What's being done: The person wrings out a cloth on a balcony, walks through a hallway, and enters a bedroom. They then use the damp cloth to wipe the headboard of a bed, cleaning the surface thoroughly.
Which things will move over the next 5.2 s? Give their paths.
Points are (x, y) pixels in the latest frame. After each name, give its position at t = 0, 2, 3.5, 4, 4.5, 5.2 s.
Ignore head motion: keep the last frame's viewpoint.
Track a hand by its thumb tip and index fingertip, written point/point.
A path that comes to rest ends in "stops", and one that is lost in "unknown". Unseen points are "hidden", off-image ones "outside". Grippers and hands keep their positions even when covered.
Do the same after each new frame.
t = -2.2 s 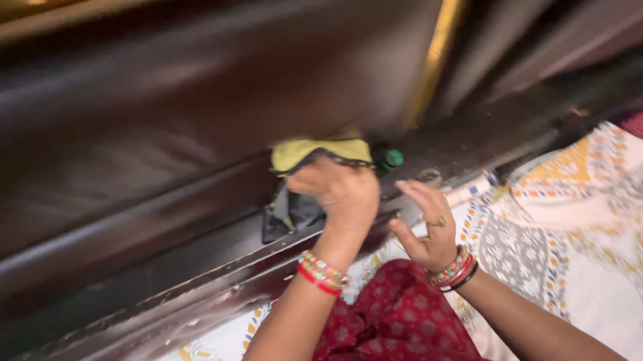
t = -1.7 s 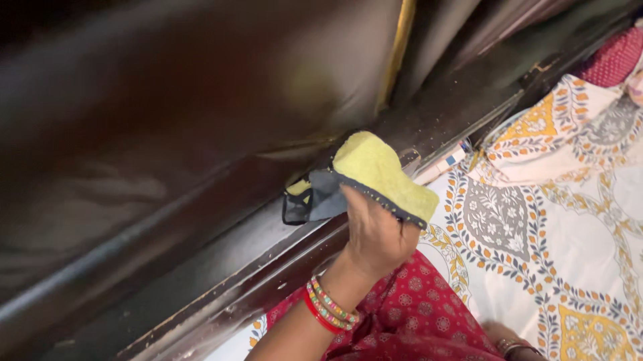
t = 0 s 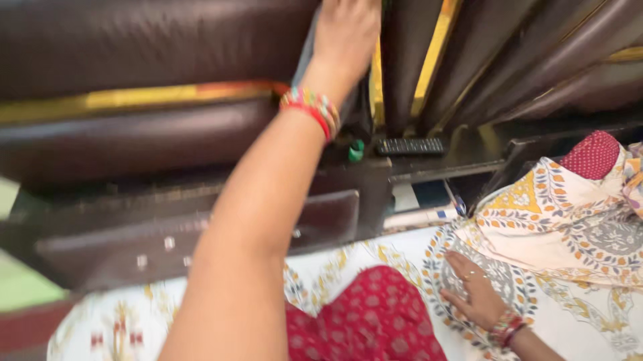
yellow and grey cloth: (313, 65) (339, 78) (180, 7) (294, 2) (330, 47) outside
left hand: (371, 18)/outside outside outside (363, 10)/outside (383, 70)/(383, 20) outside
right hand: (444, 293)/(449, 257) (341, 5)/outside outside outside (329, 65)/(368, 35) outside

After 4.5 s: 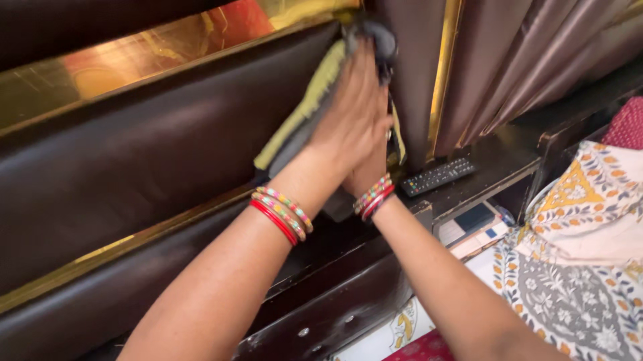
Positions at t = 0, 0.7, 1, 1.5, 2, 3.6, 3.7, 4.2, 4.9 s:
yellow and grey cloth: (327, 115) outside (406, 9) (420, 64) outside outside outside outside outside
left hand: (391, 120)/(374, 72) outside outside (442, 90)/(447, 51) outside unknown
right hand: (331, 134)/(363, 92) (398, 26)/outside outside (401, 118)/(419, 89) outside unknown

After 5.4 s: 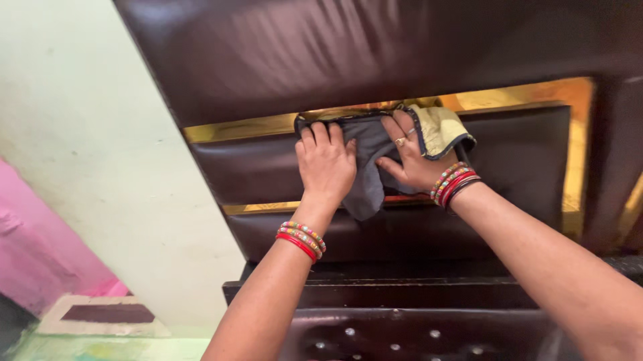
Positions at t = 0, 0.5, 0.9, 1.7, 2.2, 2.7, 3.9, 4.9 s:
yellow and grey cloth: (382, 148) (503, 143) (545, 148) (449, 178) (406, 212) (373, 225) (303, 232) (270, 259)
left hand: (353, 142)/(332, 127) (472, 132)/(473, 105) (550, 128)/(556, 93) (418, 173)/(440, 144) (412, 224)/(407, 193) (356, 232)/(354, 209) (277, 235)/(250, 242) (248, 263)/(247, 263)
right hand: (378, 163)/(386, 118) (500, 139)/(523, 100) (528, 151)/(570, 128) (453, 190)/(481, 149) (400, 246)/(405, 204) (359, 255)/(363, 209) (305, 255)/(285, 230) (275, 275)/(252, 270)

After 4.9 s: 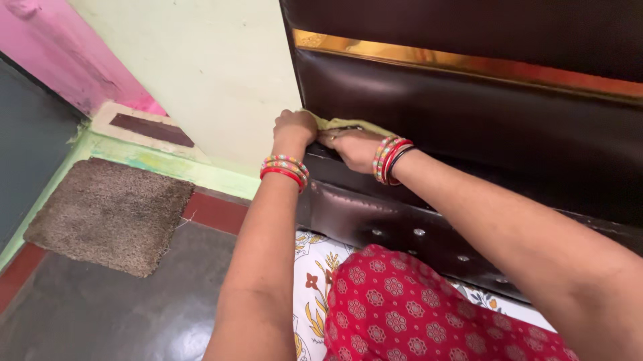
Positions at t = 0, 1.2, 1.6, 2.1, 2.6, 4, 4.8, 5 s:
yellow and grey cloth: (337, 125) (532, 180) (635, 204) outside outside (560, 209) outside outside
left hand: (307, 123)/(303, 121) (496, 180)/(486, 173) (570, 197)/(555, 190) (632, 215)/(635, 211) (591, 218)/(593, 217) (519, 203)/(521, 197) (608, 230)/(610, 223) outside/(641, 222)
right hand: (343, 149)/(315, 134) (529, 182)/(510, 173) (594, 202)/(576, 194) (637, 217)/(636, 212) (641, 232)/outside (516, 253)/(528, 187) (630, 237)/(642, 211) outside

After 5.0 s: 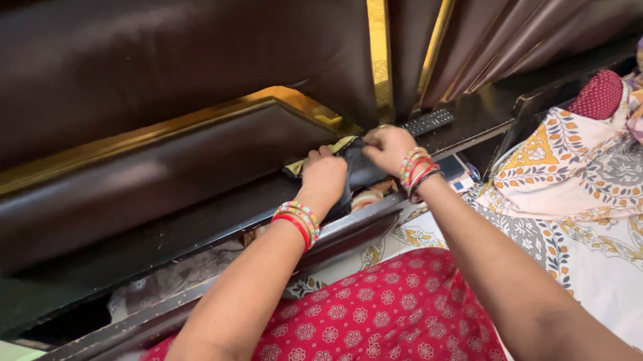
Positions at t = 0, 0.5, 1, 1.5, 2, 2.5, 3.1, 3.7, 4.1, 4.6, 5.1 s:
yellow and grey cloth: (342, 165) (333, 164) (333, 164) (333, 164) (333, 164) (333, 164) (361, 165) (411, 145) (409, 143) (408, 146) (392, 157)
black remote control: (426, 122) (429, 122) (420, 121) (422, 126) (474, 234) (465, 253) stops
small green bottle: (379, 137) (392, 129) hidden hidden hidden (430, 248) stops
padded brown compartment door: (236, 286) (236, 286) (236, 286) (236, 286) (236, 286) (236, 286) (282, 237) (354, 233) stops
left hand: (336, 172)/(333, 167) (402, 157)/(395, 142) (393, 132)/(393, 122) (404, 136)/(406, 126) (467, 245)/(460, 225) (405, 134)/(409, 129) (344, 183)/(360, 162) (434, 132)/(436, 123) (428, 141)/(423, 128) (422, 149)/(411, 133) (399, 156)/(381, 149)
right hand: (365, 151)/(369, 142) (420, 142)/(406, 118) (412, 139)/(420, 119) (414, 141)/(424, 127) (458, 241)/(466, 227) (458, 172)/(460, 152) (393, 172)/(398, 172) (434, 127)/(433, 123) (437, 115)/(441, 107) (431, 120)/(424, 116) (408, 141)/(402, 124)

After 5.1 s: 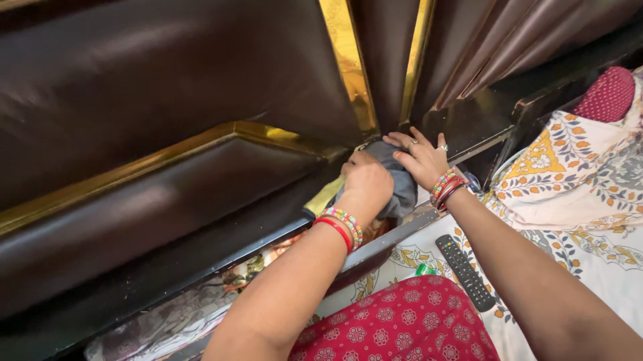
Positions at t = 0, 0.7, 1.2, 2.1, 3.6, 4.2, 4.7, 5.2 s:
yellow and grey cloth: (377, 178) (368, 182) (388, 189) (413, 169) (443, 130) (411, 147) (393, 148) (390, 160)
left hand: (386, 173)/(367, 166) (371, 174)/(359, 163) (394, 170)/(398, 156) (393, 170)/(378, 154) (410, 149)/(411, 144) (371, 177)/(369, 165) (378, 165)/(374, 158) (372, 176)/(371, 162)
right hand: (394, 157)/(387, 138) (377, 167)/(364, 151) (411, 165)/(401, 155) (397, 189)/(402, 165) (426, 137)/(432, 114) (394, 159)/(398, 133) (373, 168)/(369, 144) (378, 170)/(383, 145)

